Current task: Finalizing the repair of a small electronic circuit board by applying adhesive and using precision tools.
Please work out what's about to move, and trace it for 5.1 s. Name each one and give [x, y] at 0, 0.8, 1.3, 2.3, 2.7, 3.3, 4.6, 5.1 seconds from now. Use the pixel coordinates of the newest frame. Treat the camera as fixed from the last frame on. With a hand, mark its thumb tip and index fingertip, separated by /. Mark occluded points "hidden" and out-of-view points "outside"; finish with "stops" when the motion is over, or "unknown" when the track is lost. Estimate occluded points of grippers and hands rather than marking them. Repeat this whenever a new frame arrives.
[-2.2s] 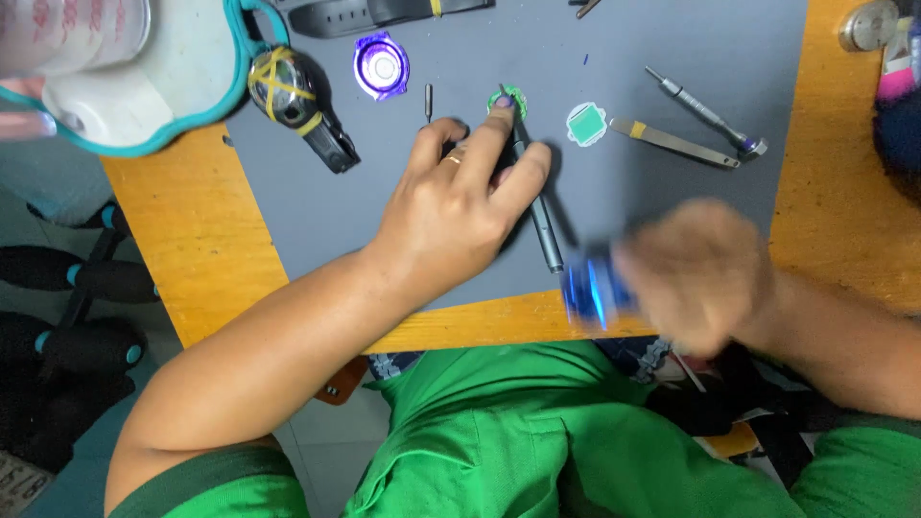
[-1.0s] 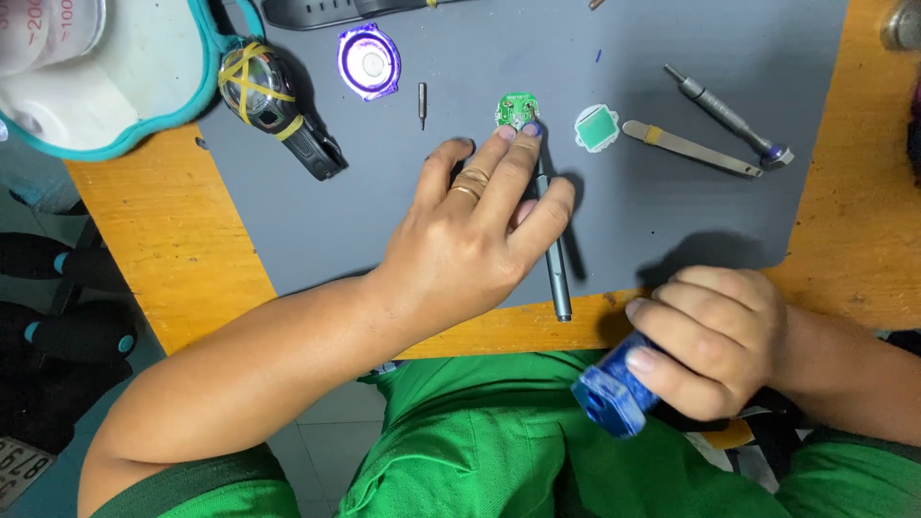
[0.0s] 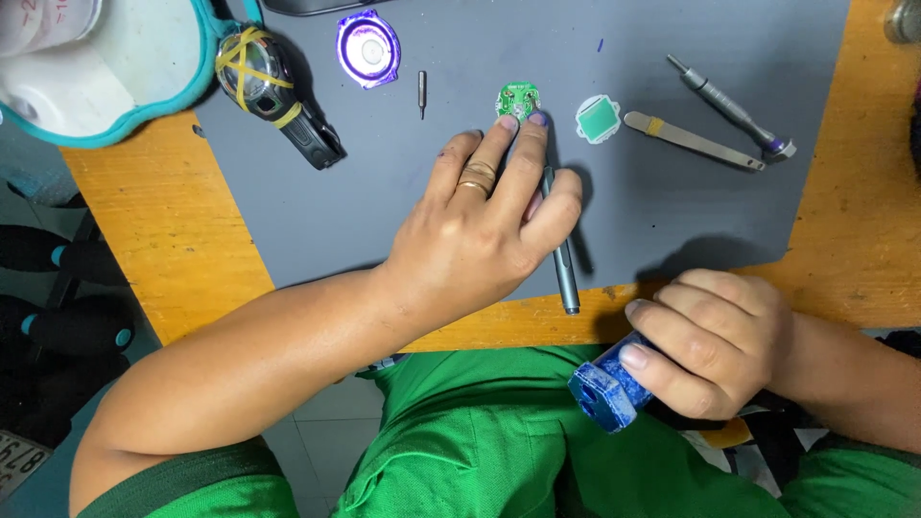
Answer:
blue hexagonal metal tool: [625, 377] [622, 377] [623, 277] [629, 380] [627, 376] [624, 382] [614, 341] [614, 333]
dark grey pen-shaped screwdriver: [557, 230] [555, 228] [554, 228] [552, 227] [549, 227] [546, 230] [539, 232] [537, 221]
left hand: [560, 177]/[560, 174] [562, 172]/[556, 175] [567, 170]/[563, 172] [565, 172]/[555, 171] [561, 169]/[552, 171] [540, 168]/[538, 168] [523, 194]/[546, 178] [515, 192]/[548, 180]
right hand: [640, 360]/[635, 355] [648, 376]/[638, 363] [636, 345]/[647, 290] [651, 366]/[644, 357] [649, 357]/[640, 352] [611, 333]/[641, 291] [645, 318]/[631, 306] [637, 312]/[625, 301]

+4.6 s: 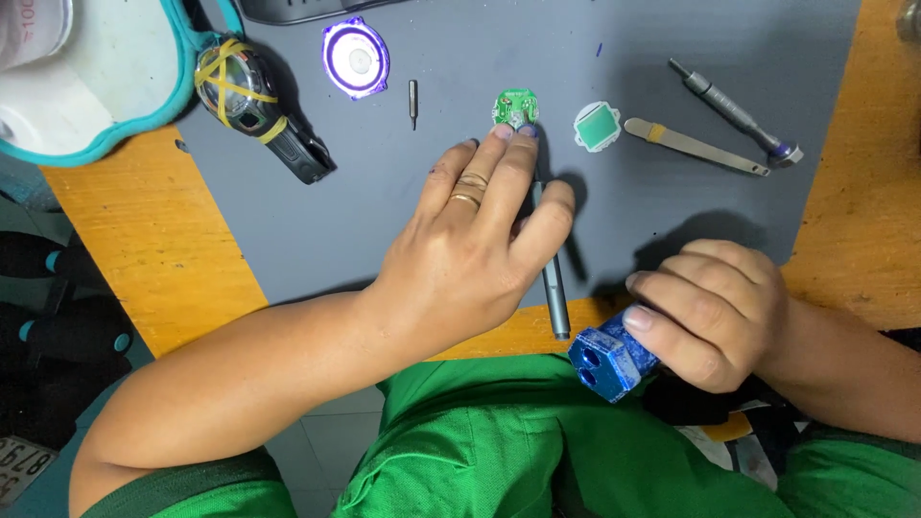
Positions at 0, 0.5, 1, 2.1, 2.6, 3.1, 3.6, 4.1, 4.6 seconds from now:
blue hexagonal metal tool: [623, 353] [623, 346] [632, 347] [623, 273] [629, 209] stops
dark grey pen-shaped screwdriver: [545, 245] [544, 234] [525, 223] [507, 246] [497, 267] [514, 254] [518, 256] [523, 255] [535, 274]
small green circuit board: [515, 109] [511, 101] [510, 97] [513, 116] [514, 127] stops
left hand: [528, 207]/[552, 187] [520, 204]/[554, 189] [512, 188]/[536, 183] [487, 219]/[518, 216] [512, 250]/[519, 230] [524, 230]/[529, 216] [532, 237]/[533, 217] [530, 229]/[537, 215] [509, 234]/[543, 230]
right hand: [655, 328]/[641, 316] [647, 321]/[635, 310] [663, 332]/[641, 307] [623, 304]/[637, 225] [544, 314]/[567, 273] [513, 328]/[510, 314] [526, 340]/[516, 315] [528, 332]/[522, 310] [539, 331]/[535, 319]

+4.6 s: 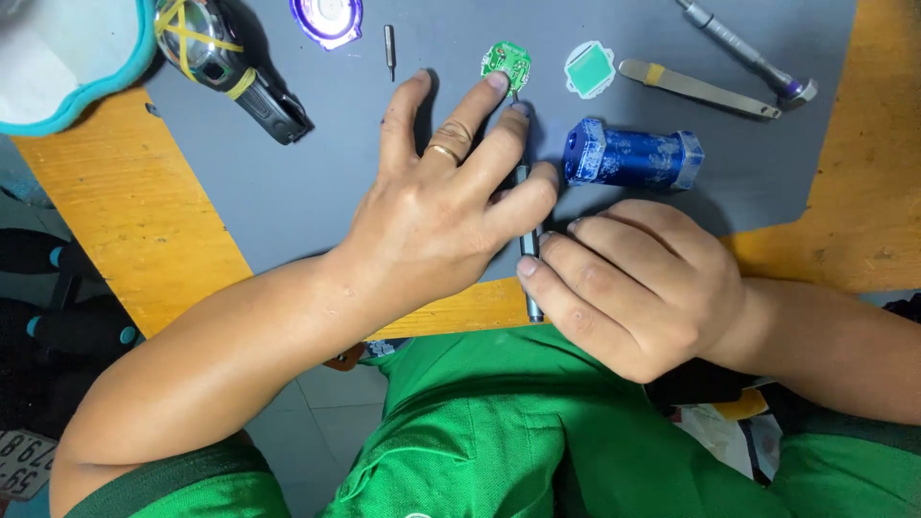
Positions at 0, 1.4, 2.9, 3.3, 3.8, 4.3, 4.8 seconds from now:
blue hexagonal metal tool: [633, 157] [601, 425] [586, 331] [584, 331] [581, 331] [581, 330] [580, 320]
dark grey pen-shaped screwdriver: [527, 216] [519, 210] [512, 184] [511, 189] [509, 192] [509, 189] [518, 198]
left hand: [497, 172]/[535, 169] [496, 169]/[520, 153] [512, 138]/[525, 140] [510, 141]/[525, 142] [509, 141]/[528, 144] [514, 143]/[526, 140] [530, 150]/[531, 143]
right hand: [533, 277]/[529, 266] [610, 372]/[610, 377] [602, 312]/[592, 302] [601, 311]/[590, 301] [598, 309]/[589, 302] [598, 308]/[589, 301] [607, 287]/[588, 286]

